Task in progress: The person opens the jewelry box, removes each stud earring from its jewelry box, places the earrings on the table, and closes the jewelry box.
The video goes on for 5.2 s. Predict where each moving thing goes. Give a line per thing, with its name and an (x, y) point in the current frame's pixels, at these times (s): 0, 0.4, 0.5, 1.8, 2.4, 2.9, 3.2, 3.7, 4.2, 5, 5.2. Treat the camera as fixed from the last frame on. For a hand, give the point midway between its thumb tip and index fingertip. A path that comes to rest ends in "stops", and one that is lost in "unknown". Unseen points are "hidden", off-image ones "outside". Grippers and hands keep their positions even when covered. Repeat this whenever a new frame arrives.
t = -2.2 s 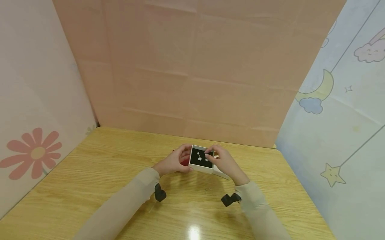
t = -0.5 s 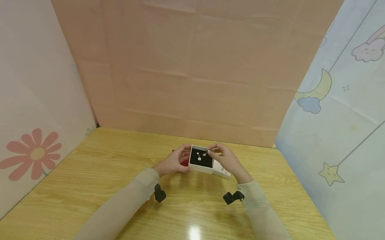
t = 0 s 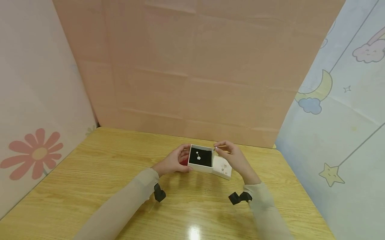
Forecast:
white stud earring: (215, 149) (222, 158) (222, 162) (215, 182) stops
right hand: (218, 149) (227, 157) (227, 162) (221, 184) (220, 187) (221, 188) (221, 187) (227, 168) (219, 147) (200, 155) (200, 153)

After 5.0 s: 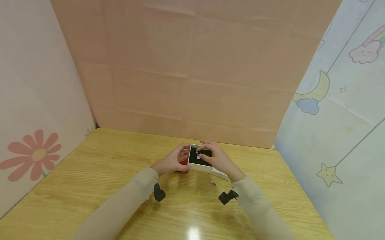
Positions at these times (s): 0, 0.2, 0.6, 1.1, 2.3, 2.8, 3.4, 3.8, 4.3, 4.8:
white stud earring: (198, 156) (198, 156) (198, 157) (198, 157) (198, 153) (211, 147) (226, 154) (225, 167) (221, 177) (218, 185)
right hand: (200, 155) (200, 153) (199, 153) (199, 154) (202, 151) (215, 146) (231, 154) (230, 166) (225, 179) (222, 184)

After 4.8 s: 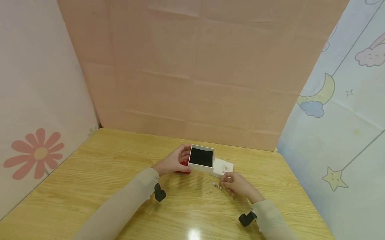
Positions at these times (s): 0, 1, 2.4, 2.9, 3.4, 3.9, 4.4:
white jewelry box lid with flower print: (223, 168) (223, 168) (223, 168) (224, 170) (226, 168) (230, 155) (230, 144)
right hand: (225, 186) (223, 188) (231, 162) (231, 172) (232, 170) (238, 159) (237, 147)

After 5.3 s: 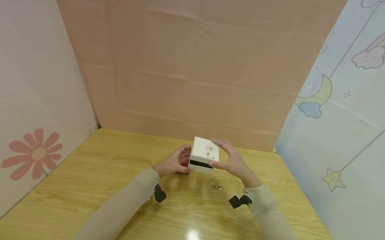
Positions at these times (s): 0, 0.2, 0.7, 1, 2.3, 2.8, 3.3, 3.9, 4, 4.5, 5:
white jewelry box lid with flower print: (205, 151) (203, 153) (203, 156) (203, 157) (203, 159) (202, 158) (201, 158) (210, 157) (212, 156) (215, 161) (214, 164)
left hand: (196, 160) (196, 160) (197, 160) (197, 160) (196, 159) (196, 158) (195, 158) (204, 156) (206, 156) (212, 160) (211, 162)
right hand: (213, 152) (211, 155) (211, 157) (211, 158) (210, 161) (221, 150) (233, 159) (237, 161) (237, 161) (239, 162) (240, 162)

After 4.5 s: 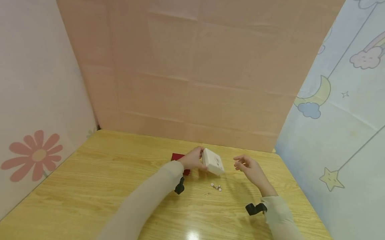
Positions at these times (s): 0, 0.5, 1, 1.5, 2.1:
left hand: (210, 161) (210, 163) (207, 162) (203, 166) (205, 154)

